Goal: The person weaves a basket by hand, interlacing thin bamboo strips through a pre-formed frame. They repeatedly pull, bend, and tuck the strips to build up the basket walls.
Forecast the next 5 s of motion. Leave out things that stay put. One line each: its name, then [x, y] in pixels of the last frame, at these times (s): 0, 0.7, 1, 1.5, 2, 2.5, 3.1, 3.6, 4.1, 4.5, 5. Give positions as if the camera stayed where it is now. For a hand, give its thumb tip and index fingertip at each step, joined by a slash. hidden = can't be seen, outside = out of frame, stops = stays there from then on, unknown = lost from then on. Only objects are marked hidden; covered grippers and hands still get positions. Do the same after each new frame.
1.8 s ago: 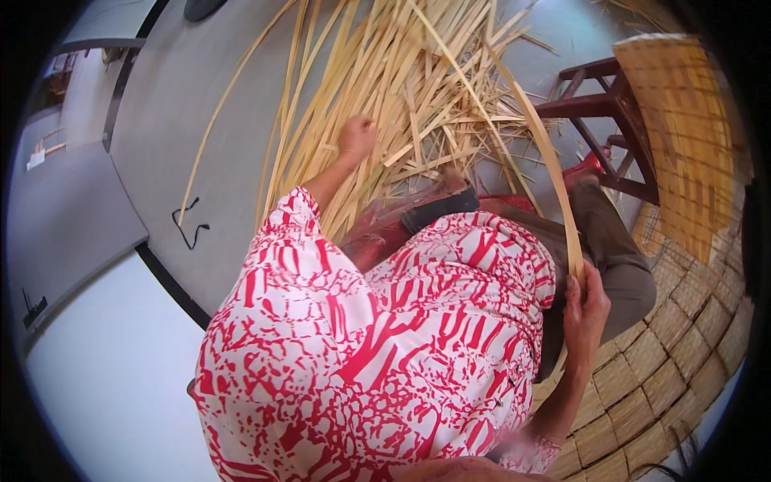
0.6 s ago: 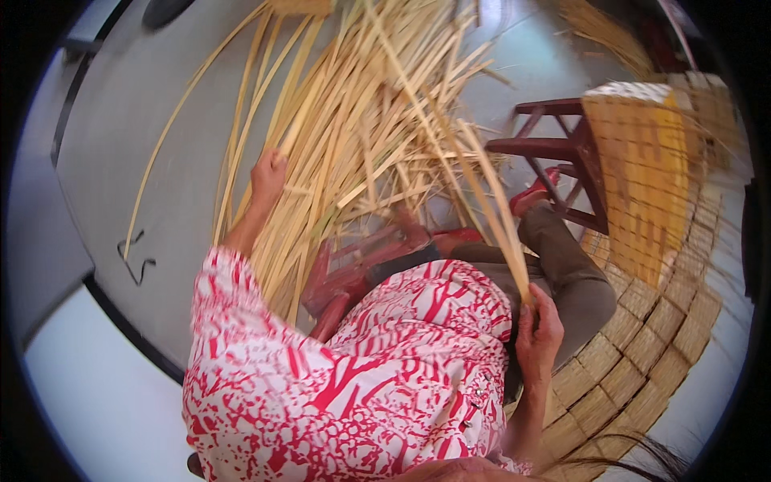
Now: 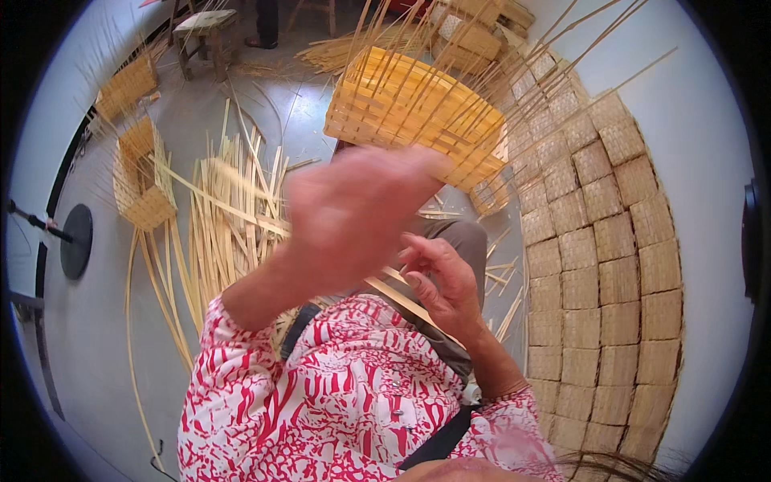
yellow woven bamboo basket with upright spokes: [416, 114] [416, 114] [416, 114] [416, 114] [429, 111] [433, 115] [441, 123] [441, 123] [409, 109] [401, 103] [395, 97]
single flat bamboo strip: [271, 200] [479, 205] [464, 203] [458, 180] [450, 164] [455, 164] [497, 160] [492, 149] [485, 155] [589, 214] [568, 184]
left hand: [410, 200]/[419, 165] [479, 229]/[490, 190] [397, 186]/[398, 159] [373, 65]/[354, 31] [375, 27]/[356, 22] [418, 41]/[411, 39] [471, 97]/[483, 91] [498, 108]/[502, 86] [483, 126]/[491, 123] [448, 119]/[472, 119] [447, 118]/[467, 118]
right hand: [408, 279]/[411, 242] [529, 246]/[524, 229] [549, 256]/[548, 247] [520, 204]/[515, 195] [493, 173]/[491, 166] [486, 172]/[486, 167] [484, 160]/[483, 155] [478, 145]/[478, 142] [490, 158]/[488, 153] [631, 297]/[634, 288] [583, 199]/[582, 187]

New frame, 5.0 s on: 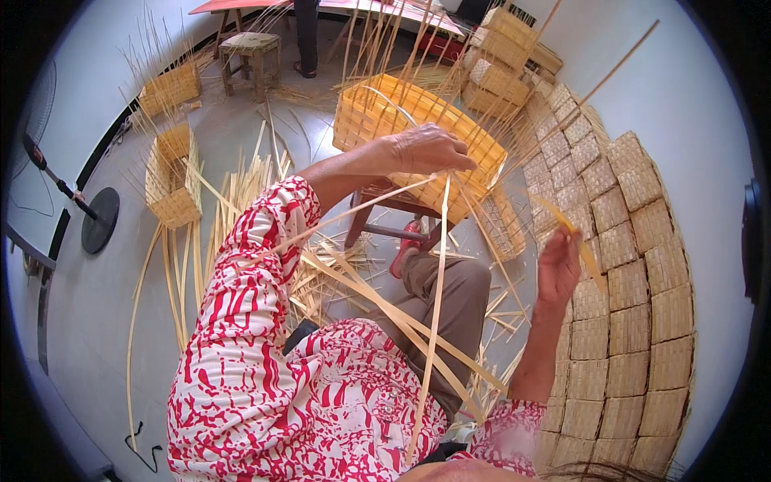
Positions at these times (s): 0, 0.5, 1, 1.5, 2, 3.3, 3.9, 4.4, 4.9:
yellow woven bamboo basket with upright spokes: [416, 142] [418, 140] [420, 149] [421, 149] [424, 150] [413, 158] [414, 155] [415, 163] [414, 173]
single flat bamboo strip: [569, 229] [542, 216] [543, 222] [530, 210] [522, 218] [524, 209] [497, 224] [487, 229] [519, 225]
left hand: [458, 165]/[477, 165] [458, 174]/[478, 171] [406, 35]/outside [405, 136]/[432, 118] [404, 143]/[426, 125] [460, 184]/[458, 178] [445, 195]/[447, 191] [439, 210]/[443, 207] [438, 222]/[442, 215]
right hand: [582, 243]/[582, 232] [525, 204]/[522, 197] [523, 200]/[519, 193] [525, 207]/[520, 198] [514, 210]/[509, 203] [487, 191]/[481, 184] [459, 218]/[462, 223] [452, 219]/[465, 221] [447, 227]/[470, 223]

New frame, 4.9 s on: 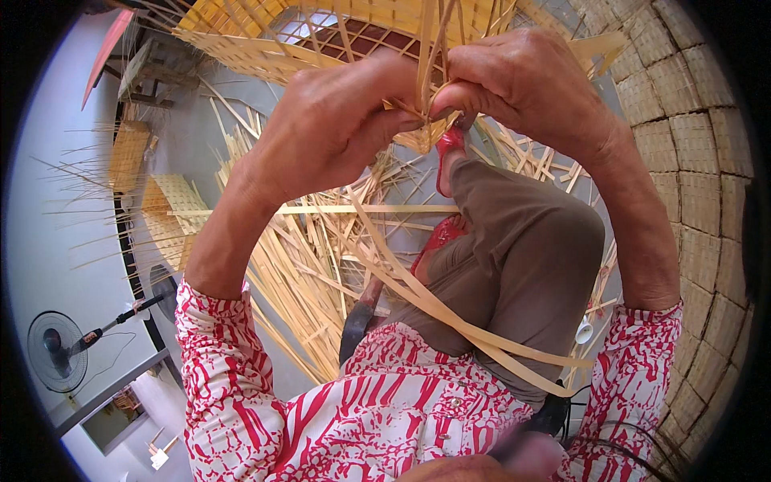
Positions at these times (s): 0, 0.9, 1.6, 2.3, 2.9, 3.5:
yellow woven bamboo basket with upright spokes: [355, 51] [324, 18] [309, 9] [324, 2] [331, 11] [320, 32]
single flat bamboo strip: [578, 51] [475, 21] [481, 112] [536, 127] [512, 21] outside
left hand: [412, 114]/[414, 97] [346, 80]/[332, 78] [362, 64]/[344, 59] [347, 58]/[333, 55] [342, 67]/[333, 65] [278, 104]/[275, 95]
right hand: [438, 112]/[480, 81] [463, 20]/[442, 17] outside outside [555, 36]/[524, 25] [456, 2]/outside

